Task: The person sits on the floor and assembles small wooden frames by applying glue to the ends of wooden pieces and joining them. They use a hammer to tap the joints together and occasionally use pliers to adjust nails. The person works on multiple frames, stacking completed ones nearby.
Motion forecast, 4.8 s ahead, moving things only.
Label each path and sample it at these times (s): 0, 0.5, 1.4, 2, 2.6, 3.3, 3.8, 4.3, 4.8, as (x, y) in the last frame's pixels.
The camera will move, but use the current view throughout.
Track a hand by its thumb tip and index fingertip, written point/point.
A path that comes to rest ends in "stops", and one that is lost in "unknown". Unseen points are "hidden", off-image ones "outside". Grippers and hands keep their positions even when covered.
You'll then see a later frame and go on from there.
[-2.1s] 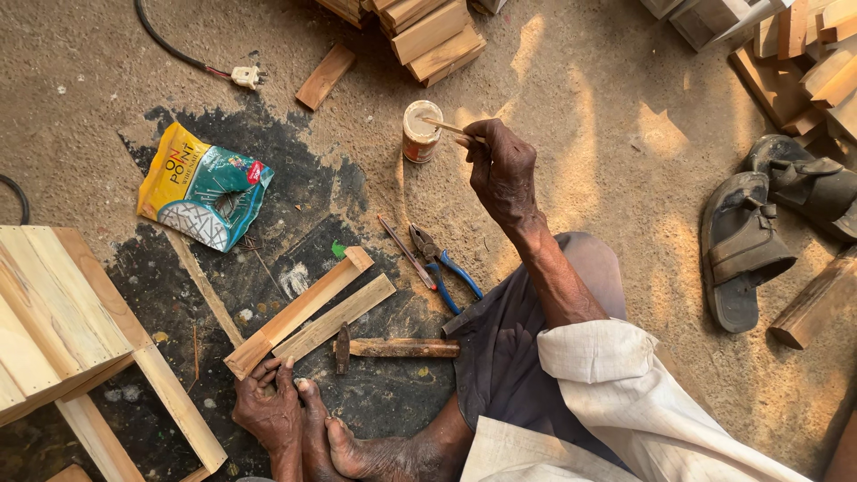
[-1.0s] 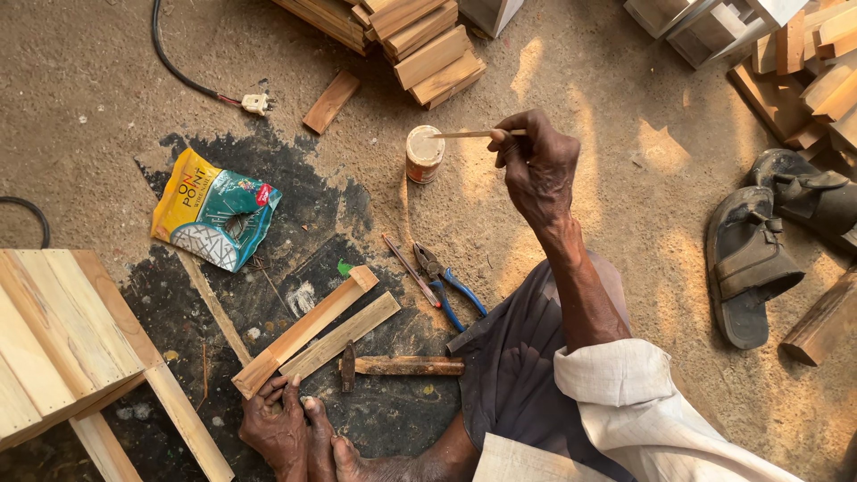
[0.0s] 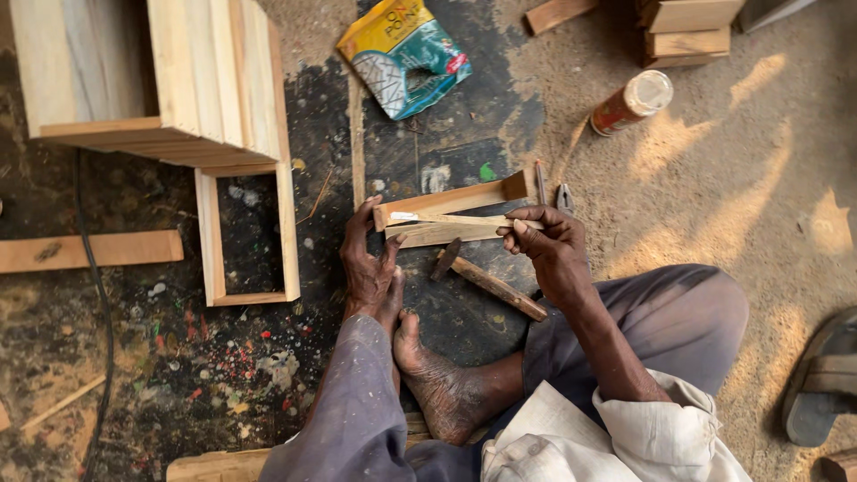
thin wooden glue stick: (466, 220) (453, 220) (444, 227) (705, 153) (682, 126) (649, 121) (718, 129) (714, 136) (668, 159)
U-shaped wooden frame piece: (453, 199) (458, 199) (458, 200) (429, 213) (403, 225) (401, 225) (406, 224) (409, 221) (420, 216)
left hand: (401, 230)/(373, 198) (397, 215)/(384, 191) (394, 218)/(384, 196) (382, 232)/(371, 213) (362, 248)/(348, 227) (357, 247)/(344, 225) (360, 246)/(346, 223) (371, 240)/(351, 220) (380, 235)/(358, 214)
right hand: (520, 222)/(511, 217) (502, 230)/(497, 220) (495, 239)/(478, 227) (711, 189)/(729, 172) (689, 127)/(688, 130) (645, 119)/(649, 121) (749, 129)/(747, 133) (745, 144)/(743, 145) (718, 179)/(715, 175)

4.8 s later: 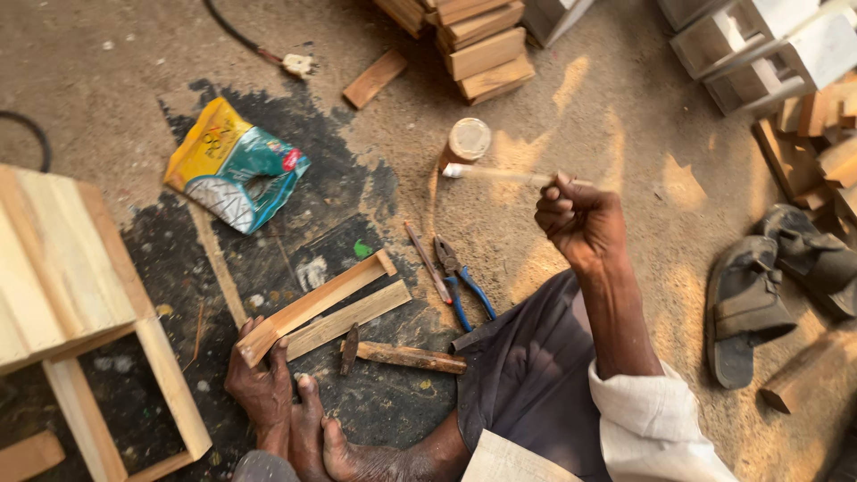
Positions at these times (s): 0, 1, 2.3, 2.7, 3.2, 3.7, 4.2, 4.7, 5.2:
thin wooden glue stick: (516, 177) (344, 295) (341, 304) (332, 298) (337, 315) (342, 303) (345, 305) (346, 311) (471, 249)
U-shaped wooden frame piece: (319, 300) (344, 278) (343, 279) (341, 279) (342, 280) (342, 281) (342, 280) (344, 280) (331, 289)
left hand: (285, 333)/(255, 320) (291, 317)/(265, 298) (290, 318)/(262, 298) (294, 318)/(265, 298) (291, 321)/(263, 300) (292, 320)/(264, 300) (291, 320)/(262, 301) (291, 319)/(263, 299) (281, 340)/(250, 325)
right hand: (562, 182)/(558, 179) (378, 277)/(375, 277) (374, 290)/(370, 286) (364, 280)/(360, 279) (369, 292)/(365, 293) (378, 290)/(373, 287) (378, 291)/(372, 288) (383, 298)/(379, 293) (516, 256)/(505, 246)

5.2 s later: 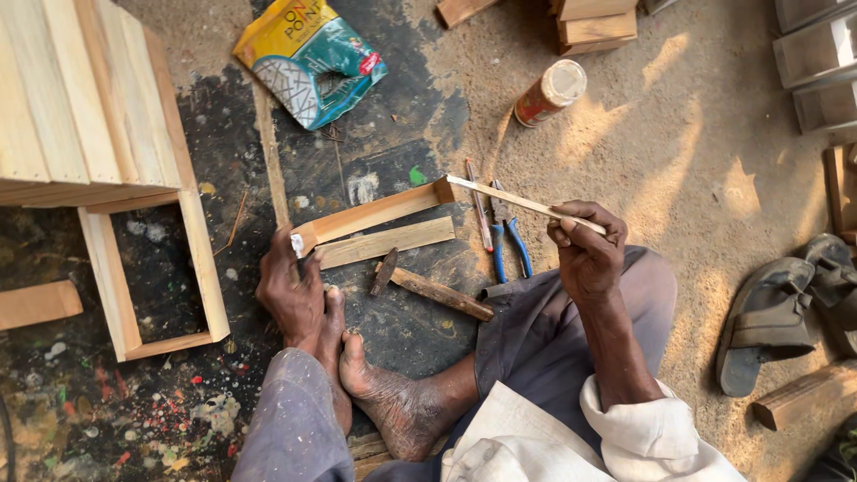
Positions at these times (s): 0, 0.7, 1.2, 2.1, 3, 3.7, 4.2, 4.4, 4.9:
thin wooden glue stick: (525, 204) (514, 213) (509, 210) (621, 128) (579, 97) (636, 126) (516, 192) (498, 201) (505, 210)
U-shaped wooden frame piece: (374, 213) (352, 222) (349, 224) stops
left hand: (314, 251)/(288, 227) (454, 206)/(431, 154) (441, 202)/(438, 168) (434, 204)/(428, 172) (426, 205)/(428, 178) (429, 205)/(429, 178) (437, 201)/(436, 172) stops
right hand: (570, 220)/(561, 207) (553, 231)/(545, 216) (552, 237)/(549, 222) (646, 143)/(645, 139) (589, 112)/(583, 109) (679, 136)/(675, 139) (558, 211)/(551, 196) (541, 219)/(537, 202) (549, 221)/(544, 211)

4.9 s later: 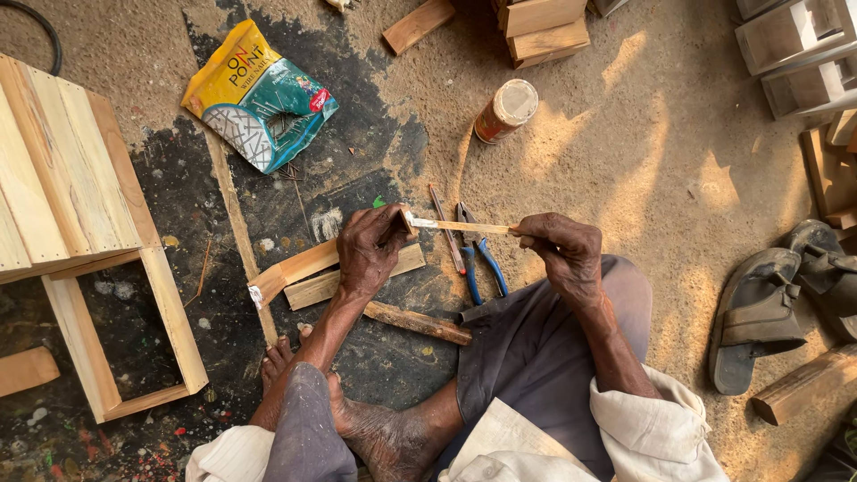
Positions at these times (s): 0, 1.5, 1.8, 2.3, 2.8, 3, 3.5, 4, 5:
thin wooden glue stick: (475, 228) (471, 235) (463, 212) (468, 224) (345, 279) (343, 279) (519, 88) (521, 98) (523, 98)
wooden-handled hammer: (408, 321) (408, 321) (408, 321) (408, 321) (408, 321) (408, 321) (408, 321) (408, 321) (471, 271)
left hand: (413, 225)/(406, 196) (414, 223)/(408, 196) (411, 223)/(405, 194) (412, 220)/(407, 196) (419, 220)/(408, 187) (418, 222)/(409, 190) (410, 221)/(405, 187) (398, 237)/(388, 193) (387, 231)/(395, 218)
right hand: (521, 235)/(514, 226) (511, 235)/(502, 225) (503, 215)/(493, 203) (513, 234)/(504, 218) (414, 277)/(388, 276) (420, 282)/(391, 269) (541, 79)/(548, 56) (519, 120)/(571, 59) (459, 290)/(476, 246)

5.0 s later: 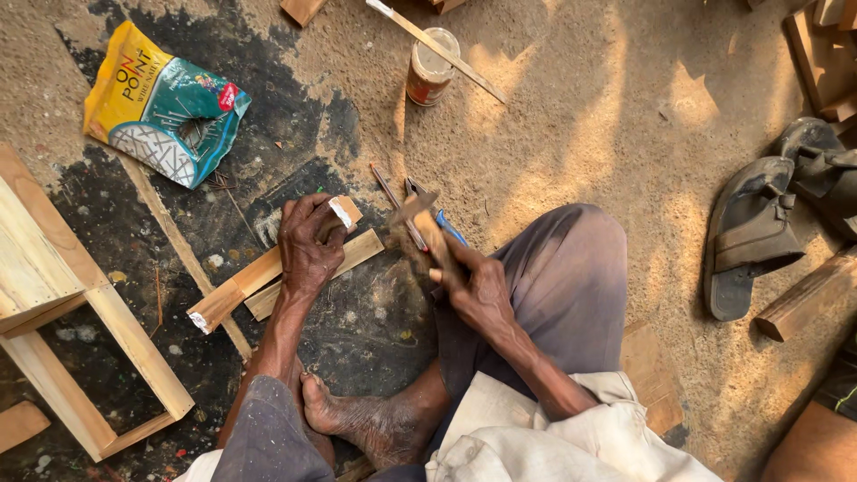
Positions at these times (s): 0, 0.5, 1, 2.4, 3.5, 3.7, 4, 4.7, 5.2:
wooden-handled hammer: (435, 244) (408, 238) (406, 238) (406, 206) (405, 223) (403, 223) (401, 226) (403, 225) (481, 193)
U-shaped wooden frame piece: (265, 269) (266, 267) (266, 267) (263, 251) (268, 259) (267, 257) (267, 257) (268, 258) (294, 240)
flat pale wooden slat: (345, 256) (345, 256) (345, 256) (345, 256) (345, 256) (345, 256) (345, 256) (345, 256) (327, 256)
left hand: (344, 217)/(348, 202) (346, 219)/(351, 200) (353, 218)/(347, 187) (355, 195)/(345, 169) (362, 202)/(350, 188) (362, 203)/(353, 191) (361, 203)/(354, 192) (360, 201)/(353, 179) (341, 274)/(328, 241)
right hand: (426, 266)/(437, 216) (391, 243)/(407, 193) (397, 254)/(410, 205) (384, 226)/(398, 172) (391, 254)/(405, 197) (390, 252)/(404, 196) (388, 252)/(400, 194) (387, 247)/(398, 189) (462, 199)/(494, 156)

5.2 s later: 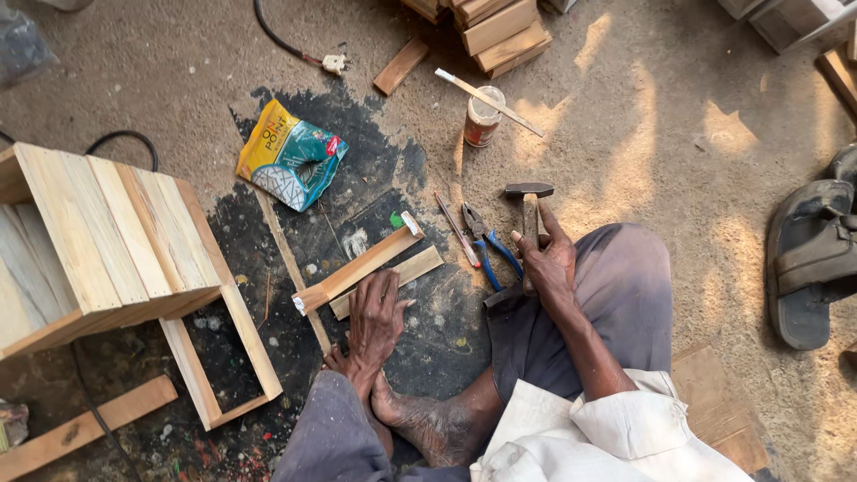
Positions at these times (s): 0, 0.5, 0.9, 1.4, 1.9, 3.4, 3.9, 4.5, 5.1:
U-shaped wooden frame piece: (360, 266) (360, 266) (360, 266) (360, 266) (360, 266) (395, 254) (392, 251) (398, 248) (409, 238)
flat pale wooden slat: (396, 277) (401, 283) (381, 271) (350, 258) (357, 260) (345, 274) (340, 278) (340, 277) (344, 272)
left hand: (406, 297)/(398, 266) (378, 302)/(390, 272) (340, 299)/(351, 277) (322, 285)/(328, 260) (327, 286)/(333, 260) (397, 264)/(384, 232) (395, 264)/(384, 231) (397, 263)/(385, 229) (405, 257)/(392, 224)
right hand: (513, 231)/(542, 195) (498, 246)/(520, 200) (487, 249)/(509, 209) (481, 251)/(503, 216) (478, 251)/(502, 219) (411, 252)/(385, 222) (406, 254)/(386, 226) (407, 250)/(388, 226) (413, 253)/(392, 207)

